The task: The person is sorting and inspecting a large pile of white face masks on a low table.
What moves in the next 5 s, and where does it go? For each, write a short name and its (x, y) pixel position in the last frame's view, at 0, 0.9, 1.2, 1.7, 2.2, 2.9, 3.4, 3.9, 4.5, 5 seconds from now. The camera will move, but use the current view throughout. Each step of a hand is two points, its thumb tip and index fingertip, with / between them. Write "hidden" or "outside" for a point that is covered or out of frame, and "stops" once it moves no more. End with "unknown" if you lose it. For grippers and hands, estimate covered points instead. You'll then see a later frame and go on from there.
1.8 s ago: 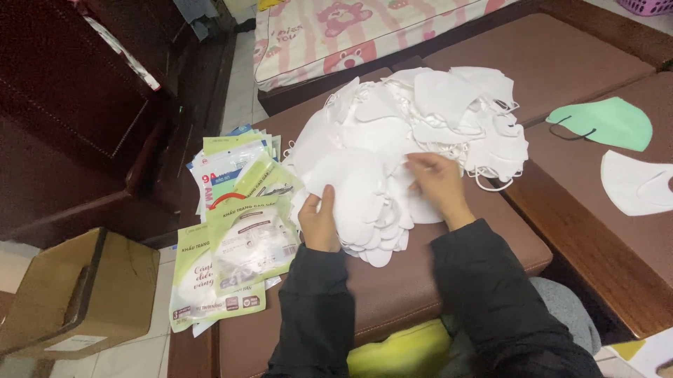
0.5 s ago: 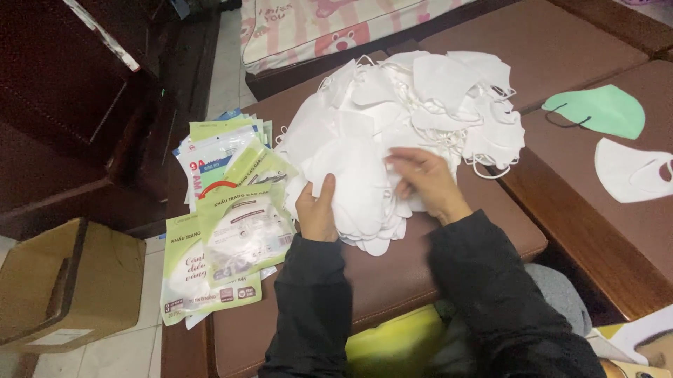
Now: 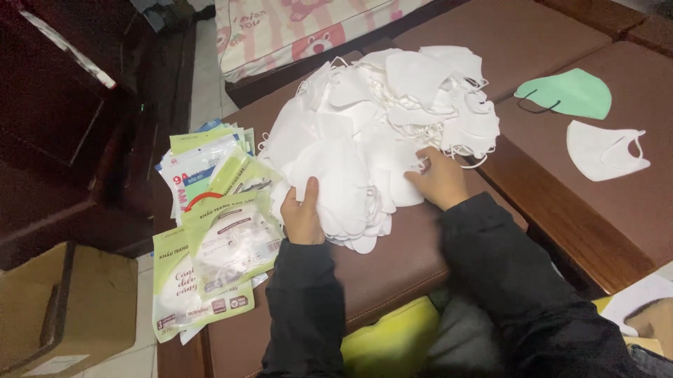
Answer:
stack of white face masks: (336, 189) (333, 183) (323, 198) (338, 191) (325, 179) (347, 177) (350, 191) (346, 186) (351, 194) (279, 184)
white face mask: (394, 163) (414, 134) (359, 146) (348, 169) hidden hidden hidden hidden hidden hidden
white face mask: hidden hidden hidden hidden (396, 191) (438, 175) (401, 205) (354, 179) hidden hidden
white face mask: hidden (452, 209) (452, 209) (452, 209) (452, 209) (452, 209) (446, 212) (442, 214) (400, 170) hidden
left hand: (311, 179)/(306, 175) (313, 180)/(303, 171) (322, 183)/(312, 176) (296, 189)/(308, 171) (311, 176)/(299, 170) (335, 181)/(304, 156) (374, 198)/(352, 161) (320, 186)/(319, 176) (326, 181)/(339, 173) (268, 185)/(255, 180)
right hand: (407, 176)/(420, 158) (437, 142)/(449, 119) (382, 192)/(384, 154) (356, 234)/(354, 185) (387, 226)/(388, 159) (461, 156)/(462, 152) (405, 180)/(407, 169) (434, 206)/(441, 177) (409, 168)/(409, 164) (379, 183)/(397, 164)

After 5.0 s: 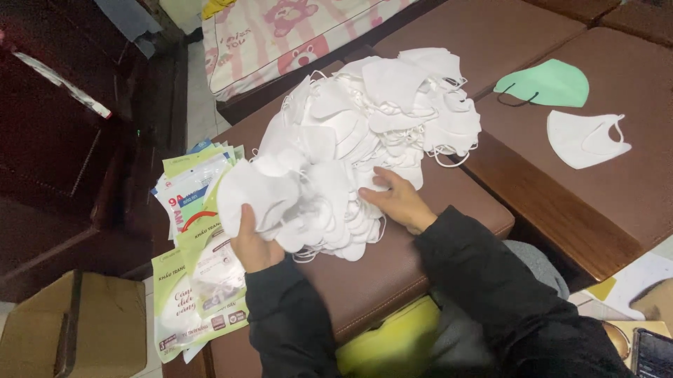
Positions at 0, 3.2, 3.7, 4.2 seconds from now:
stack of white face masks: (263, 202) hidden hidden (309, 195)
white face mask: hidden (423, 136) (368, 175) hidden
right hand: (359, 193)/(377, 173) (441, 142)/(437, 138) (390, 170)/(382, 168) (391, 167)/(398, 143)

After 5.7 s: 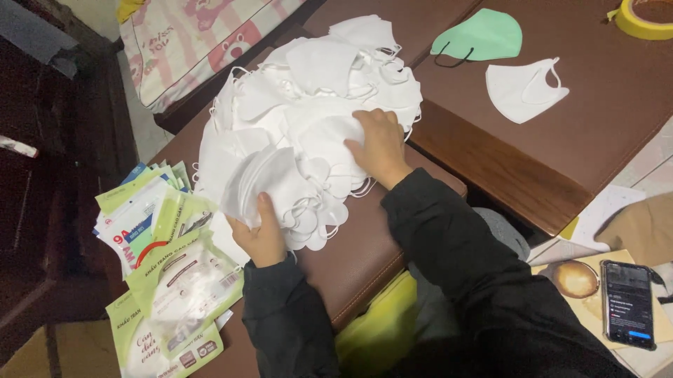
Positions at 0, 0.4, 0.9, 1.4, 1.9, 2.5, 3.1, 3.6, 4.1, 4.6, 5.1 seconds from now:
stack of white face masks: (271, 191) (276, 194) (279, 192) (279, 193) (285, 197) stops
white face mask: (331, 142) (309, 159) (279, 183) hidden hidden hidden hidden hidden hidden hidden hidden
white face mask: hidden hidden (323, 131) (330, 136) (292, 190) hidden hidden hidden hidden hidden hidden
white face mask: hidden hidden hidden hidden (320, 129) (327, 131) (333, 118) (275, 189) hidden hidden hidden
white face mask: hidden hidden hidden hidden hidden hidden hidden (329, 131) (316, 130) (283, 185) hidden
left hand: (262, 192)/(238, 189) (252, 194)/(251, 189) (272, 197)/(210, 189) (264, 195)/(259, 186) (273, 196)/(261, 191) (272, 198)/(256, 190) (267, 194)/(254, 188) (269, 193)/(218, 196) (269, 198)/(263, 185) (271, 196)/(249, 189) (270, 197)/(266, 185)
right hand: (349, 140)/(356, 117) (336, 142)/(340, 134) (347, 141)/(356, 117) (359, 114)/(362, 109) (338, 138)/(349, 114) (350, 138)/(361, 108) (363, 108)/(367, 104) (309, 174)/(311, 169) (341, 128)/(345, 123) (317, 167)/(318, 152) (364, 112)/(367, 108)

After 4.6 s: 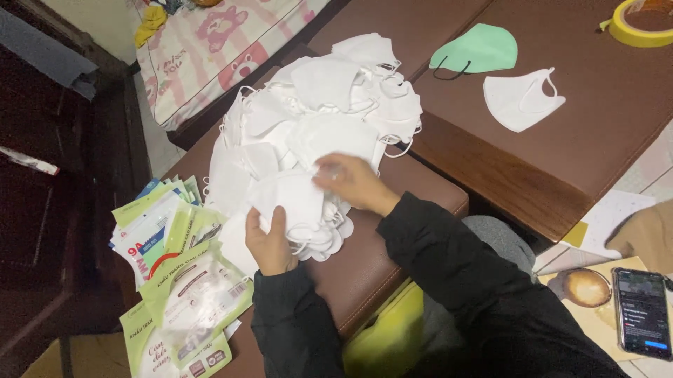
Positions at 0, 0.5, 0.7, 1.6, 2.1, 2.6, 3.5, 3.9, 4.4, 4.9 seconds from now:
white face mask: (336, 139) (340, 144) (332, 148) (292, 198) hidden hidden hidden hidden hidden hidden
white face mask: hidden hidden hidden (346, 133) (300, 197) hidden hidden hidden hidden hidden
white face mask: hidden hidden hidden hidden (329, 136) (324, 142) (298, 191) hidden hidden hidden
white face mask: hidden hidden hidden hidden hidden hidden (331, 131) (335, 132) (295, 197) hidden
left hand: (278, 207)/(256, 201) (276, 208)/(272, 196) (261, 201)/(270, 194) (277, 208)/(274, 204) (283, 201)/(256, 194) (286, 207)/(281, 194) (270, 204)/(277, 200) (269, 205)/(276, 202) (278, 204)/(274, 201) (261, 209)/(252, 201)
right hand: (322, 179)/(323, 163) (367, 124)/(369, 119) (364, 125)/(369, 116) (366, 124)/(370, 119) (317, 178)/(317, 168) (344, 150)/(351, 130) (324, 169)/(330, 160) (369, 126)/(370, 125) (337, 160)/(340, 154) (345, 141)/(352, 138)

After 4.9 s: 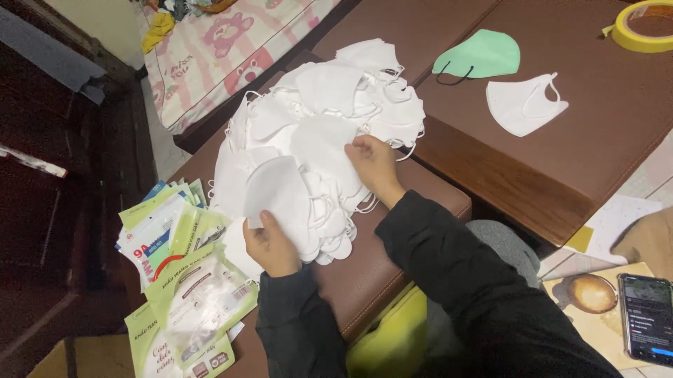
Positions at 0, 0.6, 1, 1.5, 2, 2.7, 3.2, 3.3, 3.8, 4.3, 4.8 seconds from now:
stack of white face masks: (286, 205) (304, 221) (303, 223) (303, 219) (300, 221) (295, 209) (284, 211) (289, 216) (287, 210) (283, 211) (310, 217)
white face mask: (324, 147) (315, 164) (307, 177) (295, 188) hidden hidden hidden hidden hidden hidden hidden
white face mask: hidden hidden hidden (324, 135) (315, 158) (290, 200) hidden hidden hidden hidden hidden
white face mask: hidden hidden hidden hidden hidden (331, 148) (296, 164) (287, 185) (282, 201) hidden hidden
white face mask: hidden hidden hidden hidden hidden hidden hidden hidden (344, 158) (337, 156) (312, 188)
left hand: (263, 212)/(254, 205) (271, 209)/(275, 197) (270, 213)/(265, 207) (274, 209)/(255, 199) (264, 209)/(260, 196) (283, 213)/(274, 201) (250, 215)/(269, 199) (245, 226)/(268, 203) (276, 215)/(243, 205) (269, 211)/(266, 204) (278, 207)/(282, 202)
right hand: (347, 145)/(353, 141) (337, 155)/(340, 151) (338, 159)/(342, 155) (327, 171)/(332, 168) (346, 150)/(351, 148) (341, 156)/(348, 139) (344, 164)/(326, 147) (331, 179)/(313, 163) (367, 167)/(375, 135) (370, 133)/(371, 131) (338, 160)/(334, 155)

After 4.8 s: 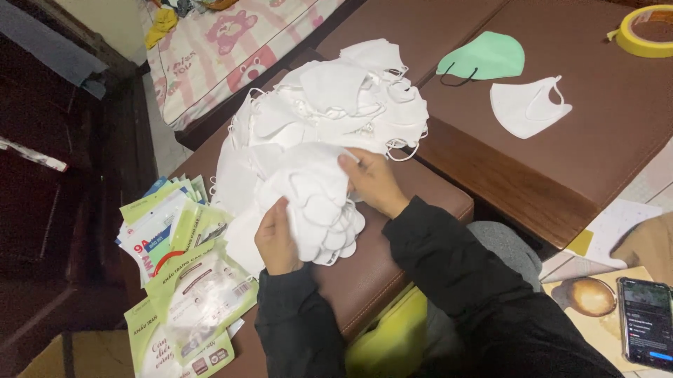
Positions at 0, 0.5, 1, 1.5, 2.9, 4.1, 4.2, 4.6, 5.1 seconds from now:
stack of white face masks: (310, 215) (305, 219) (314, 215) (259, 217) (257, 215) (305, 205) (305, 207) (303, 210) (288, 211)
white face mask: hidden hidden hidden hidden hidden hidden hidden (302, 200) (314, 182)
left hand: (279, 205)/(283, 200) (279, 210)/(283, 207) (280, 205)/(274, 193) (234, 226)/(224, 216) (232, 227)/(223, 216) (267, 207)/(274, 199) (274, 207)/(280, 204) (268, 206)/(277, 207) (258, 209)/(271, 204)
right hand: (340, 159)/(335, 154) (350, 150)/(344, 145) (326, 177)/(324, 173) (312, 220)/(322, 166) (328, 182)/(325, 163) (323, 185)/(321, 158) (325, 185)/(322, 164) (326, 193)/(321, 169) (338, 161)/(343, 158)

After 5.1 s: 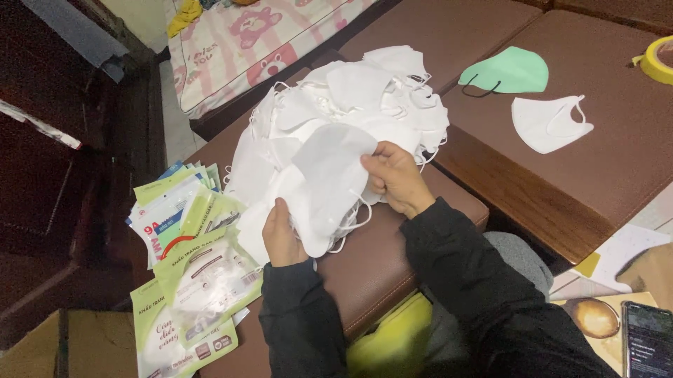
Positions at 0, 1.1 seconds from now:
stack of white face masks: (305, 205) (319, 202)
white face mask: (334, 178) (351, 171)
left hand: (277, 200)/(288, 197) (305, 201)/(303, 191)
right hand: (360, 160)/(365, 157) (355, 173)/(359, 149)

